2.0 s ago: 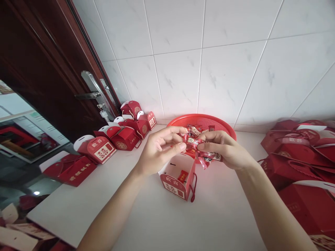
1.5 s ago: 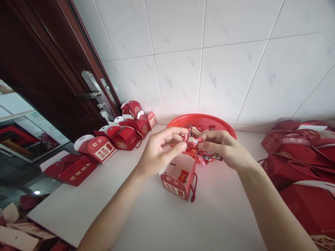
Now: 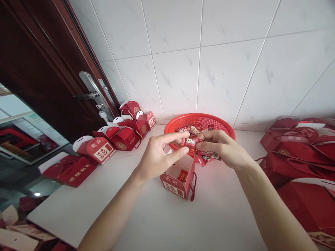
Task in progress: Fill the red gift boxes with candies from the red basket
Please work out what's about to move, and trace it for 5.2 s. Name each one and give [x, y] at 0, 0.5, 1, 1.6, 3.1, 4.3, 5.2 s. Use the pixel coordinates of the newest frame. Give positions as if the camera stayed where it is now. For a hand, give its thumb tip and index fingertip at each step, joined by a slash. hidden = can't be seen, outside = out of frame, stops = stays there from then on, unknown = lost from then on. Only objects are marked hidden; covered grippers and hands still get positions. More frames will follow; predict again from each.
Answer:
small red and white candy: [191, 142] [190, 142] [178, 142] [176, 170] stops
dark red candy packet with white round emblem: [209, 154] [209, 154] [209, 151] [207, 146] [188, 133] [192, 135] [195, 137]
red candy packet with black picture: [202, 160] [202, 160] hidden hidden [203, 151] [211, 165] [211, 167]
left hand: [187, 148]/[189, 133] [188, 149]/[189, 134] [179, 144]/[183, 135] [177, 156]/[183, 163] [184, 135]/[187, 136] [187, 139]/[192, 133] [192, 142]/[191, 140]
right hand: [194, 145]/[199, 152] [194, 146]/[200, 153] [197, 143]/[200, 149] [194, 144]/[204, 151] [190, 132]/[190, 141] [190, 132]/[187, 145] [186, 142]/[187, 152]

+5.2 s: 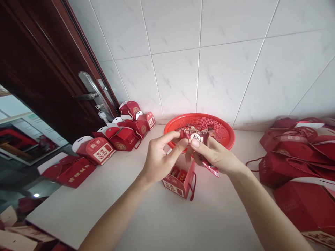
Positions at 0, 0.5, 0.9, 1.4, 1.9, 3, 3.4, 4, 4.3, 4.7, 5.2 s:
dark red candy packet with white round emblem: [195, 137] [190, 134] [188, 133] [180, 129] [184, 143] [179, 146] [178, 145] [179, 143] [180, 141] stops
red candy packet with black picture: [210, 167] [211, 151] [208, 144] [198, 134] [192, 134] [187, 140] [186, 138] [185, 136] [185, 135] [186, 133] [187, 130]
left hand: [191, 142]/[191, 140] [184, 137]/[187, 134] [182, 135]/[184, 133] [177, 131]/[177, 128] [178, 137]/[183, 135] [178, 135]/[181, 143] [176, 132]/[180, 138] [175, 131]/[180, 134] stops
right hand: [186, 142]/[187, 152] [199, 125]/[199, 139] [209, 138]/[204, 132] [200, 133]/[201, 127] [195, 135]/[196, 127] [190, 149]/[189, 139] [191, 145]/[190, 137] [191, 145]/[193, 135] [191, 149]/[191, 135] [192, 142]/[190, 134] [191, 149]/[189, 138]

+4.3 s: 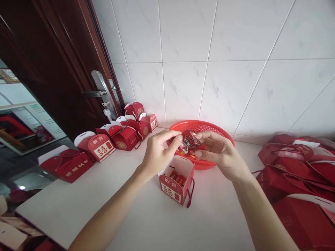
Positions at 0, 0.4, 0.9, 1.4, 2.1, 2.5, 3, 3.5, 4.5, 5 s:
open red gift box with cord handles: [177, 181] [177, 181] [177, 181] [177, 181] [177, 181] [177, 181] [176, 180] [182, 193] [183, 197] [184, 195]
dark red candy packet with white round emblem: [184, 146] [183, 145] [187, 142] [190, 142] [181, 147] [173, 175] [189, 192] stops
red candy packet with black picture: [190, 140] [191, 138] [193, 136] [194, 138] [201, 135] [196, 141] [193, 147] [189, 169] [185, 197] [184, 197]
left hand: [180, 136]/[183, 139] [180, 136]/[183, 138] [179, 137]/[183, 137] [179, 137]/[183, 136] [178, 144]/[179, 144] [174, 167]/[172, 179] [174, 161]/[178, 162] [173, 196]/[182, 180] [175, 199]/[181, 182] [176, 198]/[183, 180]
right hand: [194, 154]/[196, 141] [196, 147]/[195, 140] [195, 154]/[194, 144] [194, 156]/[193, 144] [209, 135]/[205, 135] [202, 140]/[201, 140] [197, 144]/[192, 144] [196, 165]/[187, 168] [187, 196]/[185, 211] [191, 196]/[197, 213]

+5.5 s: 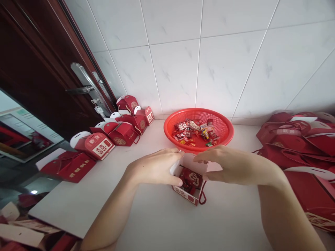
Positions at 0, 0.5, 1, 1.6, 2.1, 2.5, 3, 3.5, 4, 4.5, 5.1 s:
open red gift box with cord handles: [189, 181] [189, 181] [189, 180] [191, 180] [199, 171] stops
left hand: [180, 182]/[183, 164] [181, 183]/[185, 165] [184, 181]/[193, 153] [187, 183]/[190, 169] [185, 173]/[197, 165] [181, 170]/[195, 159] [202, 182]/[209, 190] [199, 177]/[205, 183] [211, 170]/[215, 178] [210, 168]/[217, 181] [213, 179]/[215, 189]
right hand: [208, 173]/[197, 170] [205, 172]/[196, 162] [201, 171]/[194, 159] [211, 190]/[204, 175] [234, 183]/[222, 167] [235, 185]/[222, 169] [234, 185]/[222, 169] [228, 181]/[229, 158] [222, 179]/[216, 167] [222, 181]/[215, 175] [221, 184]/[219, 182]

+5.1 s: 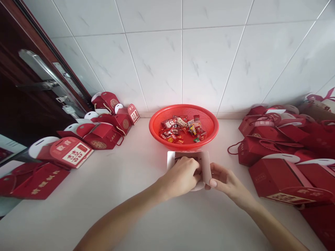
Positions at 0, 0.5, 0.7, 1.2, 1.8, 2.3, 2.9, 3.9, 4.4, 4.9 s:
open red gift box with cord handles: [188, 169] [189, 170] [189, 170] [189, 170] [190, 171] [191, 171] [191, 172] [192, 170] [192, 171] [198, 170]
left hand: [200, 175]/[203, 185] [200, 177]/[199, 185] [199, 175]/[198, 185] [202, 175]/[203, 185] [202, 174]/[205, 183] [201, 176]/[206, 181] [201, 180]/[204, 187] [202, 166]/[207, 176] [203, 168]/[207, 177] [190, 163]/[206, 162]
right hand: [207, 180]/[206, 178] [207, 179]/[208, 179] [207, 178]/[207, 178] [213, 170]/[206, 178] [207, 171]/[205, 178] [205, 171]/[206, 178] [205, 176]/[206, 179] [209, 167]/[211, 173] [206, 169]/[208, 172] [209, 168]/[212, 175]

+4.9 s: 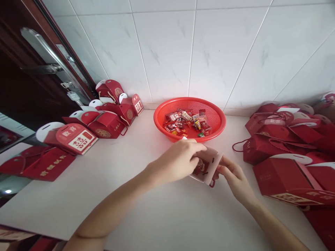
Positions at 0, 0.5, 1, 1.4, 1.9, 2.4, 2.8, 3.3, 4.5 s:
open red gift box with cord handles: [202, 165] [196, 163] [202, 163] [212, 173] [211, 173] [208, 167] [207, 168] [208, 170] [206, 172]
left hand: [195, 157]/[212, 157] [180, 145]/[184, 138] [190, 155]/[183, 157] [205, 156]/[194, 170] [193, 166]/[202, 161] [190, 157]/[189, 161] [190, 148]/[193, 146] [196, 153]/[196, 155] [203, 156]/[212, 146]
right hand: [214, 163]/[216, 170] [214, 166]/[217, 172] [221, 161]/[222, 168] [240, 155]/[234, 153] [234, 162]/[237, 164] [239, 160]/[234, 158] [239, 161]/[230, 161] [237, 160]/[229, 161] [217, 178]/[211, 163]

